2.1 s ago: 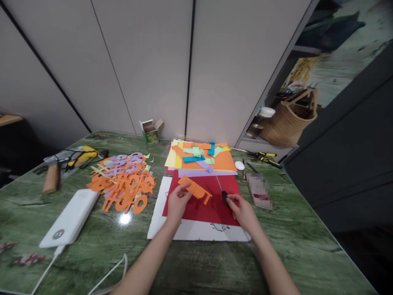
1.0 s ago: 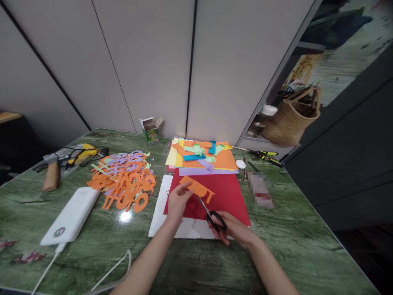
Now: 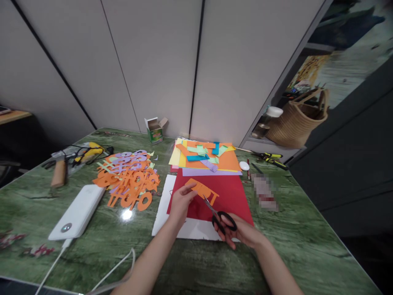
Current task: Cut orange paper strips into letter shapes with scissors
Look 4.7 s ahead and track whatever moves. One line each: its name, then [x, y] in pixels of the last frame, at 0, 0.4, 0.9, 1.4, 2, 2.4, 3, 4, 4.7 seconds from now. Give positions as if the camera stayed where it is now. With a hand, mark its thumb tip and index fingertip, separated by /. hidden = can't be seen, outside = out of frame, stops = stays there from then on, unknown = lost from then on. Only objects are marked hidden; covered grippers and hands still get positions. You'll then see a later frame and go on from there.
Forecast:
left hand: [197, 191]/[197, 184] [199, 193]/[199, 186] [200, 194]/[199, 186] [204, 196]/[202, 187] [203, 195]/[202, 187] stops
right hand: [221, 215]/[216, 230] [222, 215]/[217, 230] [221, 215]/[216, 230] [219, 214]/[212, 227] [216, 214]/[211, 228] [214, 213]/[208, 226] [212, 213]/[208, 225] [214, 210]/[209, 222] [215, 209]/[211, 221]

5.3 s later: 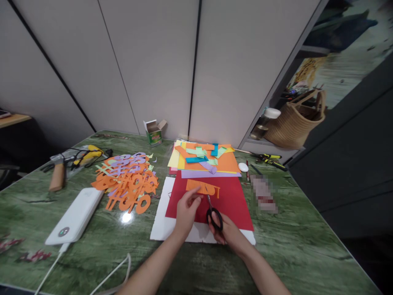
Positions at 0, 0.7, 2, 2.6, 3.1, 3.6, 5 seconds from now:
left hand: [201, 197]/[201, 187] [201, 200]/[202, 188] [202, 201]/[203, 189] [204, 203]/[202, 186] stops

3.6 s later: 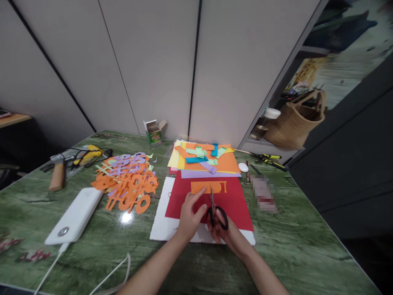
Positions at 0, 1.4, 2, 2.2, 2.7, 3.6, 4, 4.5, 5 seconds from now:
black-handled scissors: [215, 210] [214, 209] [215, 210] [215, 210] [214, 210] [214, 210] [214, 210] [214, 210] [222, 219]
orange paper strip: [208, 188] [206, 187] [209, 189] [209, 190] [209, 190] [209, 189] [209, 190] [209, 190] [198, 189]
left hand: [205, 204]/[206, 189] [204, 204]/[205, 188] [204, 204]/[207, 190] [204, 204]/[207, 190] [204, 204]/[206, 189] [205, 204]/[207, 190] [205, 204]/[207, 190] [205, 204]/[207, 190] [193, 192]/[193, 188]
right hand: [217, 209]/[211, 221] [214, 210]/[210, 220] [215, 210]/[211, 220] [215, 210]/[211, 220] [214, 209]/[211, 221] [213, 210]/[211, 221] [213, 210]/[212, 221] [213, 210]/[212, 221] [229, 224]/[218, 230]

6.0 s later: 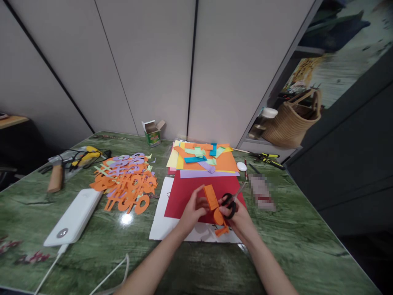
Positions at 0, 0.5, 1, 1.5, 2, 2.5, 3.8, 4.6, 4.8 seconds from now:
black-handled scissors: [232, 202] [231, 203] [234, 202] [221, 211] [221, 216] [228, 209] [215, 214] stops
orange paper strip: [215, 208] [212, 208] [217, 203] [210, 219] [211, 226] [212, 225] [197, 183] [206, 191] [206, 192]
left hand: [208, 211]/[205, 188] [214, 210]/[215, 204] unknown
right hand: [220, 209]/[225, 200] [219, 208]/[225, 200] [224, 204]/[230, 197] [217, 216]/[219, 209] [217, 222]/[217, 213] [218, 219]/[220, 207] [213, 217]/[214, 224] stops

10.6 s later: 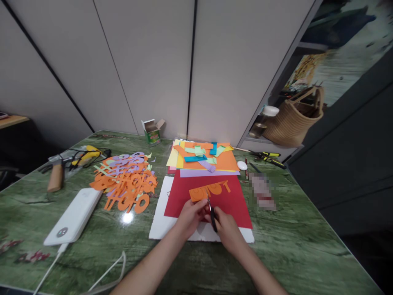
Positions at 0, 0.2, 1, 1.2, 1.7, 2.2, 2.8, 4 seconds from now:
black-handled scissors: [211, 213] [211, 212] [221, 221] [218, 221] [216, 219] [217, 220] [215, 218] [214, 217]
orange paper strip: [208, 192] [206, 194] [200, 200] [201, 199] [201, 201] [198, 197] stops
left hand: [207, 200]/[207, 201] [204, 199]/[203, 200] [193, 198]/[197, 191] [195, 200]/[199, 189] [197, 202]/[201, 191] [192, 197]/[195, 191] stops
right hand: [211, 216]/[209, 217] [209, 217]/[210, 218] [224, 223]/[222, 238] [220, 221]/[218, 237] [218, 216]/[214, 233] [219, 220]/[217, 236] [216, 217]/[214, 233] [212, 220]/[217, 232]

